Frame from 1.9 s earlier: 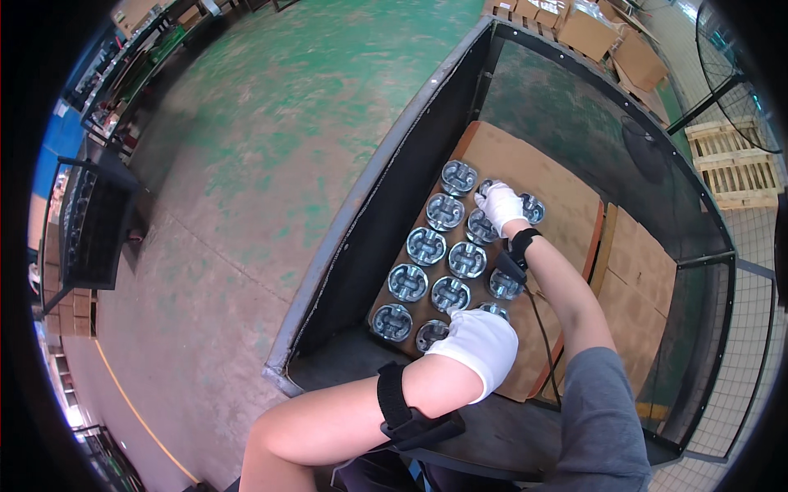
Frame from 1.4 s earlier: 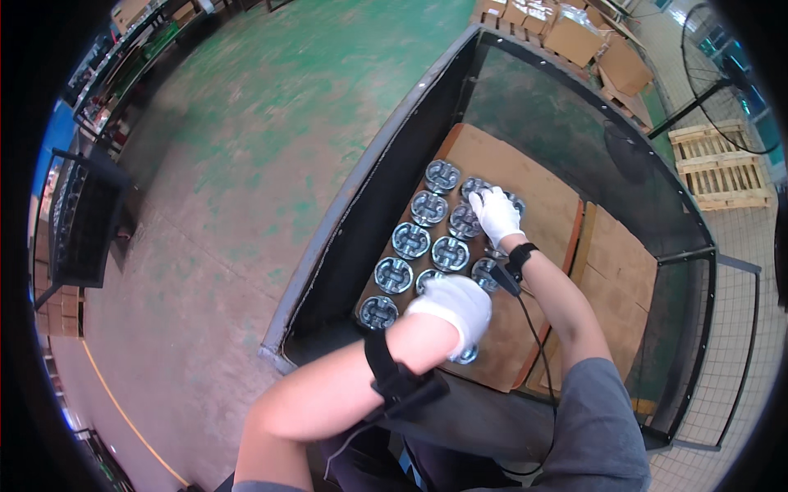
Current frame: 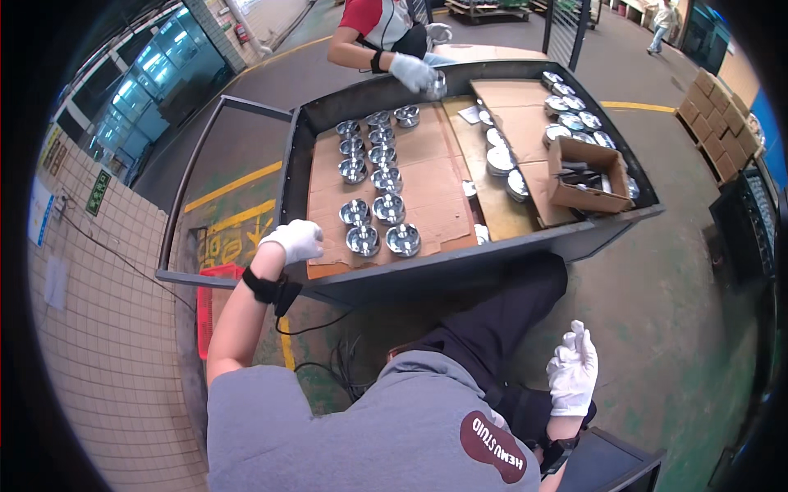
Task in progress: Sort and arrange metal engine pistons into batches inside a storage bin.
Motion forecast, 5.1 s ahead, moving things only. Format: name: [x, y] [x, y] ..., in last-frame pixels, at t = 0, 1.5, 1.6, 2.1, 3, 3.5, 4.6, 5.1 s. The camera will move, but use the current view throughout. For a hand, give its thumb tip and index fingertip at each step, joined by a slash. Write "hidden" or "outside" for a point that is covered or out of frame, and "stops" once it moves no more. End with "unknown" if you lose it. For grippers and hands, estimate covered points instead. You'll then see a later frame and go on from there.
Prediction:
pair of silver pistons: [396, 226] [449, 174] [470, 175] outside outside outside hidden hidden
pair of silver pistons: [359, 228] [359, 186] [370, 180] [613, 326] outside [518, 487] hidden hidden
left hand: [324, 253]/[322, 240] [350, 195]/[359, 186] [356, 188]/[366, 179] [598, 313]/[607, 311] outside [513, 489]/[516, 486] [569, 343]/[569, 324] [346, 207]/[335, 197]
right hand: [591, 335]/[578, 323] [443, 192]/[433, 178] [463, 191]/[451, 175] outside [491, 487]/[489, 487] [494, 484]/[490, 484] outside outside

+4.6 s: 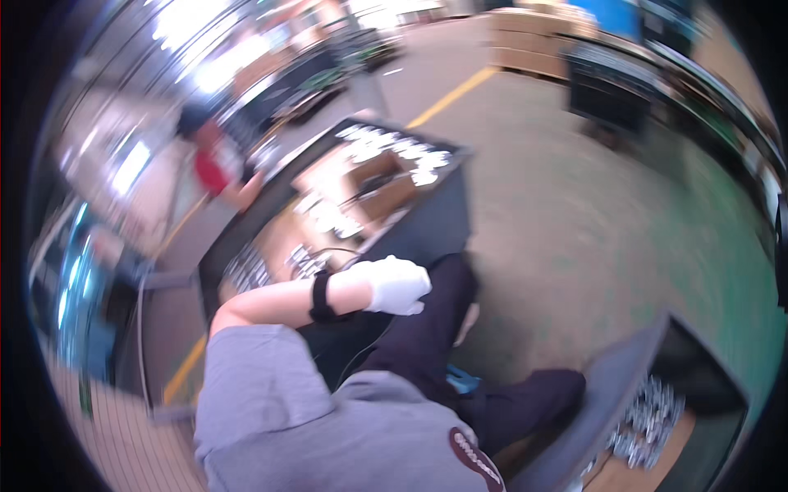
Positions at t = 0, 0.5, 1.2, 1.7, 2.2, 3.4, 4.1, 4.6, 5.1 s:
pair of silver pistons: hidden [260, 282] [275, 293] [297, 316] [296, 317] [678, 378] [608, 468] [630, 473] hidden
pair of silver pistons: hidden [310, 269] [310, 269] [312, 267] [320, 273] outside [584, 487] [587, 481] hidden
left hand: [418, 309]/[411, 295] [245, 325]/[238, 323] [281, 298]/[283, 298] [304, 325]/[305, 323] [307, 321]/[303, 312] [671, 377]/[674, 381] [605, 471]/[613, 471] [625, 456]/[628, 453] [351, 242]/[347, 234]
right hand: [580, 470]/[586, 463] [652, 386]/[661, 370] [327, 263]/[327, 256] [308, 274]/[310, 266] [311, 272]/[311, 268] outside [586, 487]/[588, 489] [598, 479]/[594, 477] [630, 455]/[640, 443]

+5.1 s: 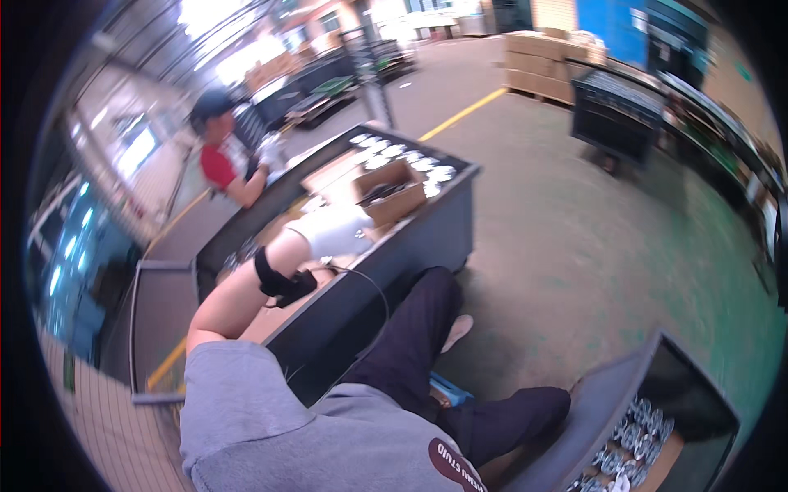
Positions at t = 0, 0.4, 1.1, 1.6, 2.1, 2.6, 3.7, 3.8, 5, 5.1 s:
pair of silver pistons: [258, 283] [258, 283] [268, 289] [315, 287] [308, 270] [308, 271] [617, 434] [623, 463] outside outside
silver piston: [273, 260] [273, 260] [273, 260] [273, 260] [284, 263] [283, 285] [350, 240] [366, 239] [628, 490] [627, 482]
silver piston: [266, 247] [266, 247] [266, 247] [266, 247] [275, 248] [275, 265] [364, 202] [384, 200] [658, 469] [655, 461]
left hand: [366, 242]/[363, 235] [227, 292]/[223, 292] [272, 284]/[269, 281] [327, 293]/[325, 288] [277, 257]/[283, 249] [278, 274]/[281, 269] [344, 232]/[357, 231] [360, 228]/[373, 226] [634, 485]/[643, 476] [633, 477]/[641, 470]
right hand: [618, 484]/[629, 472] [641, 394]/[658, 372] [453, 290]/[473, 273] [350, 273]/[354, 262] [356, 273]/[354, 264] [323, 277]/[315, 270] [600, 446]/[615, 428] [609, 475]/[625, 461] outside outside

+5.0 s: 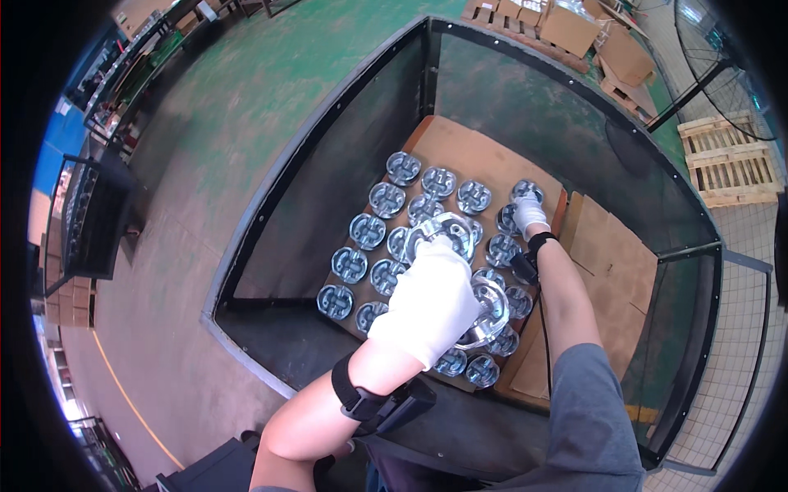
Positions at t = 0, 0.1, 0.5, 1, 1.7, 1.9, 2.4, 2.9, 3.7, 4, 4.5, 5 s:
silver piston: [478, 310] [462, 311] [462, 317] [541, 236] [529, 240] [529, 240] [529, 240] hidden hidden hidden hidden hidden
silver piston: [440, 242] [424, 249] [432, 260] [435, 270] [487, 278] [540, 229] [535, 218] hidden hidden hidden hidden hidden
left hand: [468, 290]/[451, 272] [452, 289]/[439, 274] [460, 299]/[435, 284] [480, 304]/[440, 306] [471, 324]/[480, 309] [474, 323]/[483, 301] [480, 333]/[485, 303] [421, 357]/[402, 331] outside outside outside outside
right hand: [517, 202]/[517, 194] [506, 211]/[505, 200] [463, 308]/[456, 293] [547, 239]/[544, 237] [490, 271]/[478, 258] [549, 228]/[547, 221] [550, 217]/[549, 219] [520, 281]/[506, 273] outside outside outside outside

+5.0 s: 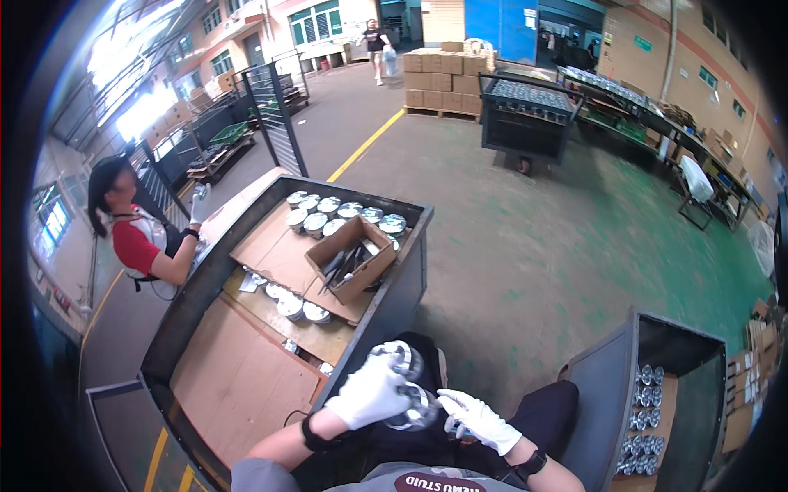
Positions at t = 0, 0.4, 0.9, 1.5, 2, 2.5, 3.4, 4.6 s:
silver piston: [394, 364] [522, 393] [503, 404] [489, 400] stops
silver piston: [411, 407] [508, 439] [498, 440] [486, 442] [483, 441] [484, 441] [483, 441] [479, 445]
left hand: [407, 395]/[406, 385] [516, 421]/[510, 410] [507, 432]/[513, 420] [491, 425]/[483, 414] [489, 424]/[482, 413] [490, 423]/[485, 411] [489, 425]/[484, 418] [486, 429]/[478, 417]
right hand: [448, 401]/[442, 398] [518, 433]/[513, 430] [511, 424]/[501, 423] [506, 432]/[498, 430] [498, 425]/[490, 423] [498, 428]/[490, 426] [494, 433]/[490, 428] [489, 439]/[485, 436]

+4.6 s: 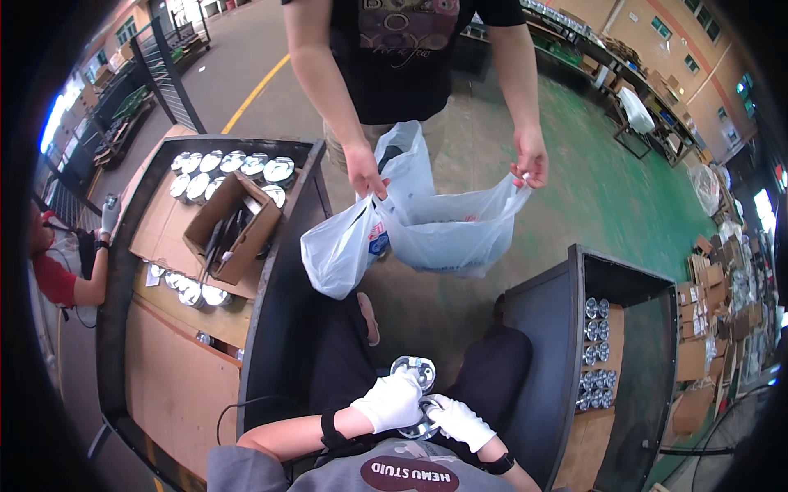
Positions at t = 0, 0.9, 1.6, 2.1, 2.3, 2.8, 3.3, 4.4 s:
silver piston: [412, 375] [411, 367] [433, 373] [444, 384] [448, 394] [424, 394] [420, 388] [432, 343]
silver piston: [419, 419] [415, 411] [511, 427] [635, 475] [619, 461] [583, 433] [534, 412] [601, 415]
left hand: [422, 401]/[411, 388] [419, 395]/[411, 375] [435, 391]/[427, 379] [439, 412]/[429, 402] [460, 423]/[443, 416] [443, 418]/[433, 409] [433, 408]/[423, 406] [423, 374]/[421, 362]
right hand: [428, 408]/[424, 402] [420, 408]/[417, 400] [526, 421]/[515, 409] [636, 471]/[623, 446] [612, 451]/[603, 437] [582, 422]/[563, 409] [537, 402]/[502, 399] [580, 419]/[583, 408]

